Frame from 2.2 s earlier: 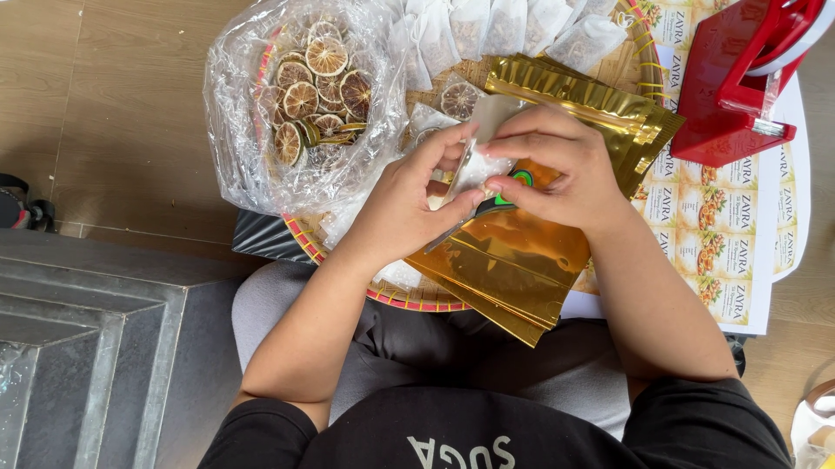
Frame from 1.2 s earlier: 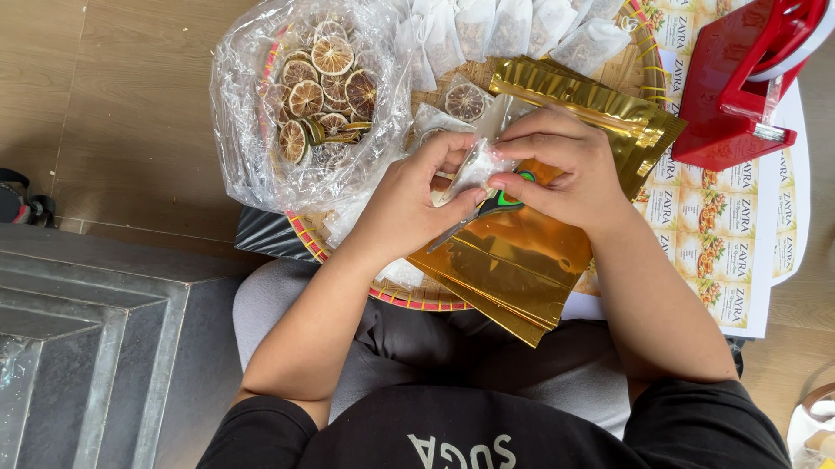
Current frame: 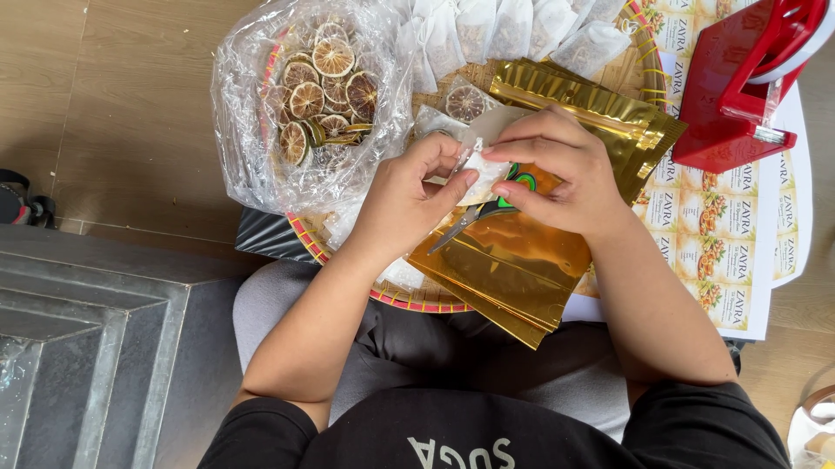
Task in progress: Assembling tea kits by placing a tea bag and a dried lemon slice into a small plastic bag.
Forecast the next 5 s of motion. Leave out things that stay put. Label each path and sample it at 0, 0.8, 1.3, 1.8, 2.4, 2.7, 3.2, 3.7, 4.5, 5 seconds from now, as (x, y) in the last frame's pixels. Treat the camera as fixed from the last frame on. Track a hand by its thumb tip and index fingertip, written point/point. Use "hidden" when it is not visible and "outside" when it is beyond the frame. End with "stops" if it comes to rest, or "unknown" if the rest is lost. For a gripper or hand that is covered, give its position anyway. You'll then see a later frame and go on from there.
left hand: (463, 174)/(460, 163) (465, 174)/(463, 169) (463, 163)/(447, 170) (465, 166)/(446, 172) (476, 180)/(473, 162) (472, 176)/(465, 123) (467, 168)/(481, 139) (473, 178)/(477, 151) (470, 169)/(464, 167) (465, 166)/(459, 166)
right hand: (491, 185)/(488, 157) (488, 186)/(483, 166) (509, 162)/(534, 124) (511, 160)/(515, 139) (491, 188)/(486, 157) (495, 178)/(489, 147) (488, 174)/(491, 142) (488, 181)/(490, 156) (495, 165)/(489, 160) (507, 167)/(542, 117)

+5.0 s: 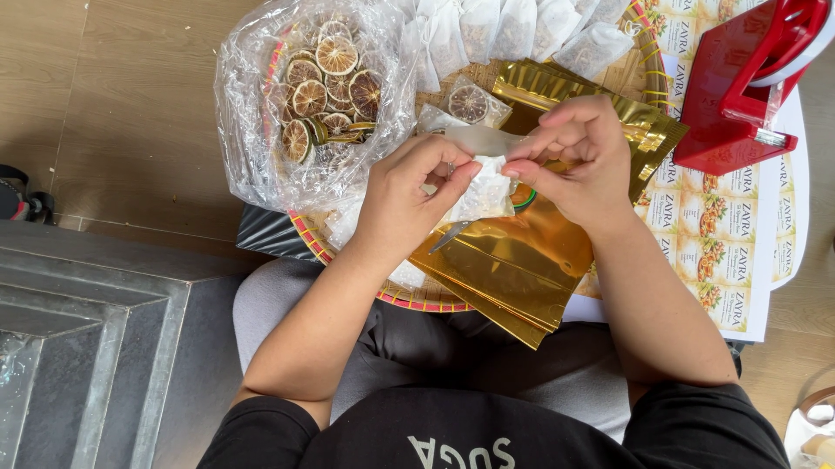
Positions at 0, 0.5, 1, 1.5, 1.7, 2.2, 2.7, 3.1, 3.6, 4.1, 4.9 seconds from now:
clear sachet with tea bag and dried lemon slice: (483, 180) (482, 184) (483, 181) (485, 184) (486, 187) (485, 186) (490, 186) (490, 188) (496, 200) (492, 207) (489, 198)
left hand: (468, 165)/(462, 166) (472, 168)/(467, 165) (468, 173)/(459, 151) (465, 166)/(468, 156) (464, 169)/(467, 160) (458, 168)/(463, 161) (466, 170)/(472, 161) (466, 172)/(475, 157) (462, 185)/(472, 177) (464, 192)/(472, 195) (477, 197)/(468, 177)
right hand: (510, 167)/(545, 117) (502, 182)/(500, 157) (507, 178)/(506, 156) (513, 174)/(513, 152) (514, 180)/(512, 156) (517, 189)/(515, 151) (524, 177)/(524, 150) (524, 179)/(526, 155) (530, 187)/(530, 184) (531, 185)/(525, 197) (506, 192)/(518, 189)

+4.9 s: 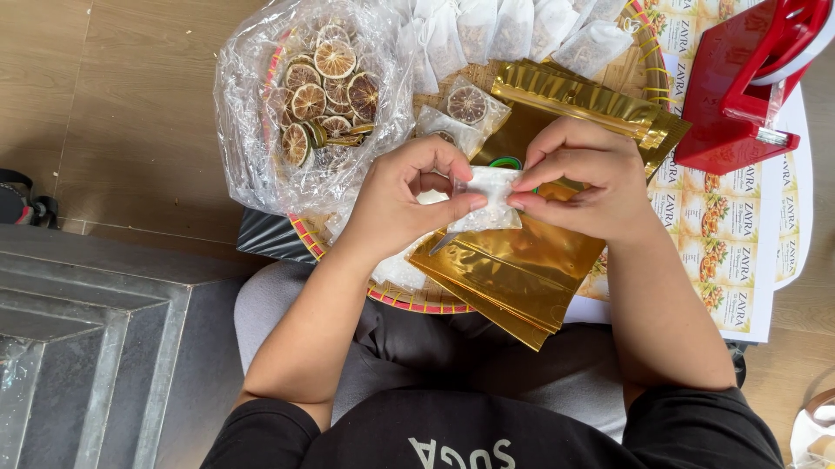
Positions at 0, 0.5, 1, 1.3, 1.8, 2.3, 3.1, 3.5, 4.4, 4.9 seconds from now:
clear sachet with tea bag and dried lemon slice: (488, 199) (492, 186) (488, 176) (490, 175) (484, 168) (484, 165) (491, 174) (495, 175) (487, 158) (492, 164)
left hand: (476, 198)/(467, 178) (466, 189)/(463, 164) (473, 191)/(467, 156) (477, 186)/(475, 150) (461, 167)/(456, 169) (461, 168)/(456, 173) (464, 174)/(467, 176) (457, 162)/(464, 164) (458, 167)/(454, 163) (456, 168)/(452, 169)
right hand: (505, 193)/(517, 190) (526, 189)/(541, 161) (527, 167)/(516, 137) (529, 164)/(523, 140) (511, 178)/(516, 165) (512, 172)/(522, 172) (505, 176)/(508, 165) (508, 177)/(512, 166) (524, 155)/(515, 146) (520, 163)/(524, 151)

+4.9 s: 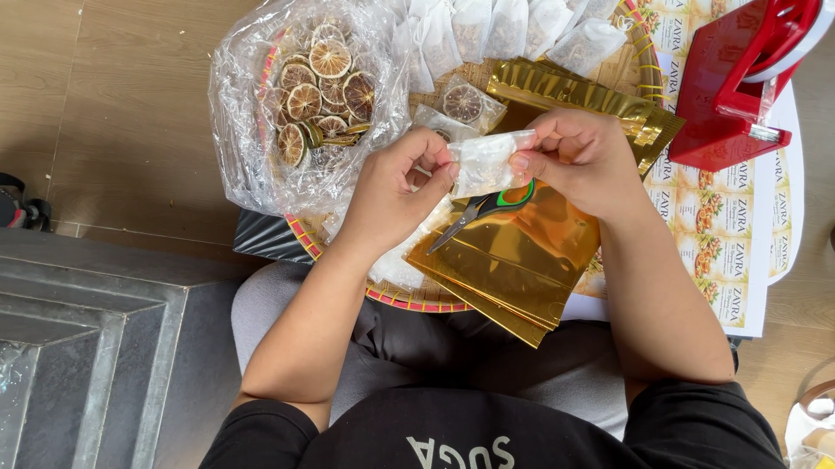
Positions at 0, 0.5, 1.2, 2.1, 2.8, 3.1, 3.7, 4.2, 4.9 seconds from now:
clear sachet with tea bag and dried lemon slice: (487, 163) (485, 170) (487, 182) (480, 169) (484, 169) (484, 174) (484, 170) (477, 148) (507, 116)
left hand: (451, 167)/(447, 168) (461, 173)/(449, 163) (456, 180)/(444, 179) (449, 168)/(443, 166) (446, 173)/(445, 166) (456, 169)/(449, 170) (451, 158)/(445, 166) (457, 169)/(445, 172) (426, 143)/(427, 129)
right hand: (515, 161)/(519, 149) (508, 184)/(516, 160) (508, 183)/(512, 170) (516, 171)/(513, 155) (523, 168)/(516, 155) (511, 170)/(514, 158) (517, 164)/(517, 153) (507, 156)/(492, 150) (522, 121)/(553, 77)

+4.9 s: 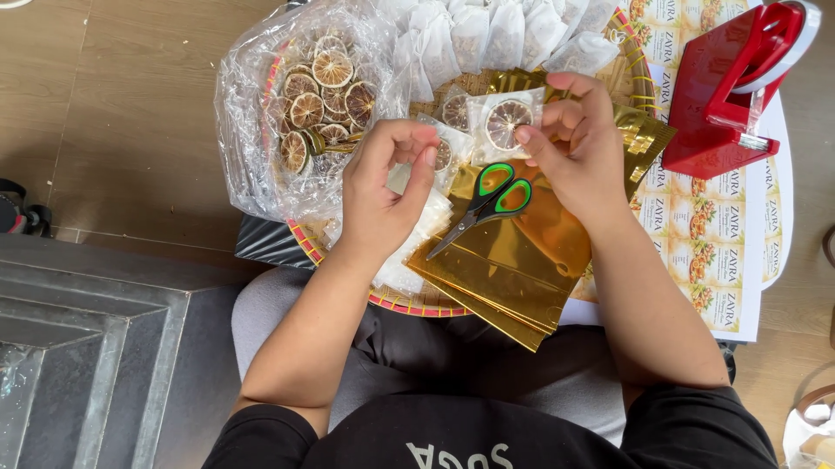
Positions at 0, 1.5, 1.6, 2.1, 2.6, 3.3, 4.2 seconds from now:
clear sachet with tea bag and dried lemon slice: (506, 125) (459, 162) stops
empty clear sachet with white dots: hidden hidden hidden hidden hidden (384, 231) (410, 178)
left hand: (428, 151)/(429, 137) (420, 148)/(433, 145) (418, 149)/(431, 146) (416, 188)/(434, 173) (359, 233)/(344, 223) (349, 231)/(343, 214) (392, 245)/(383, 252)
right hand: (521, 130)/(550, 88) (496, 166)/(482, 175) (494, 163)/(481, 171) (471, 198)/(469, 200) (368, 287)/(393, 235) (390, 257)/(388, 229) (435, 180)/(425, 153)

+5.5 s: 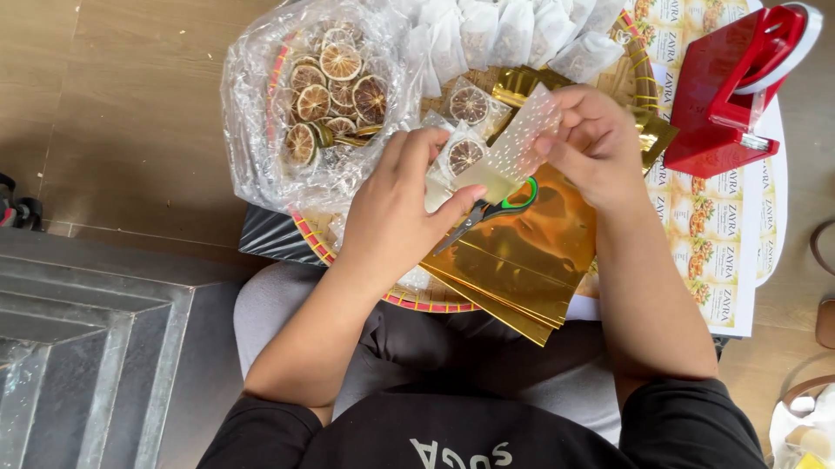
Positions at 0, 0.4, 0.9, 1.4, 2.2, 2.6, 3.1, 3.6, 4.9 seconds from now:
empty clear sachet with white dots: (514, 147) (500, 151) (490, 205) (489, 203) (511, 199) (504, 193) (499, 180) (493, 158) (459, 133)
left hand: (478, 191)/(445, 142) (456, 173)/(461, 170) (462, 171)/(482, 171) (489, 186)/(492, 124) (506, 226)/(502, 132) (497, 211)/(493, 145) (487, 181)/(494, 143) (493, 199)/(480, 134) (442, 153)/(425, 122)
right hand: (534, 140)/(536, 116) (536, 151)/(535, 134) (503, 215)/(491, 170) (490, 208)/(498, 195) (492, 205)/(499, 195) (496, 206)/(500, 194) (499, 199)/(498, 199) (506, 194)/(505, 194) (640, 67)/(617, 78)

